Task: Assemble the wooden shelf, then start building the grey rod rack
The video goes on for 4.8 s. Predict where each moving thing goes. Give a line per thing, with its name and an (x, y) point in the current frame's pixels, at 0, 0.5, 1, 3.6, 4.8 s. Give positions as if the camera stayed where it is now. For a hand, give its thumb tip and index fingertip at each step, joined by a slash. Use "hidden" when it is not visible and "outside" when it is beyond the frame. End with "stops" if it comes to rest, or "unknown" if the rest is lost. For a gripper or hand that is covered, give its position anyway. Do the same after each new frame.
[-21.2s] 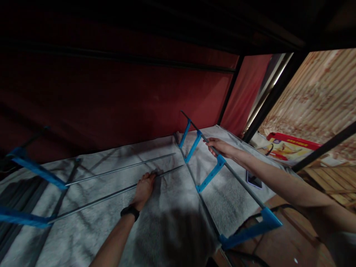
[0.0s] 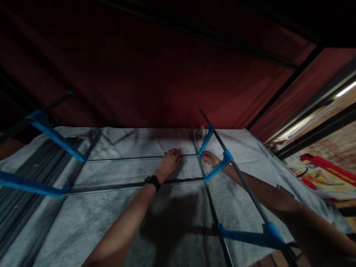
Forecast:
grey rack side frame with blue brackets: (25, 185) (25, 185) (25, 185) (18, 195) (17, 199)
thin grey metal rod: (142, 157) (144, 163) (144, 163) (157, 159) (153, 159)
left hand: (178, 159)/(180, 153) (59, 213)/(53, 209) (56, 203)/(41, 202) (90, 166)/(92, 166) (95, 179)/(90, 172)

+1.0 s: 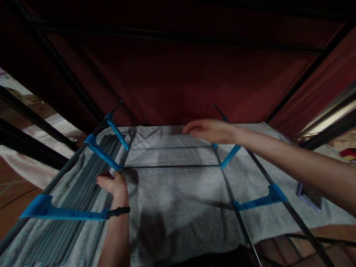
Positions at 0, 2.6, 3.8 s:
thin grey metal rod: (171, 148) (179, 148) (176, 147)
left hand: (119, 172)/(111, 170) (132, 152)/(133, 152) (139, 159)/(135, 154)
right hand: (191, 133)/(183, 135) (157, 150)/(156, 151) (162, 145)/(158, 145)

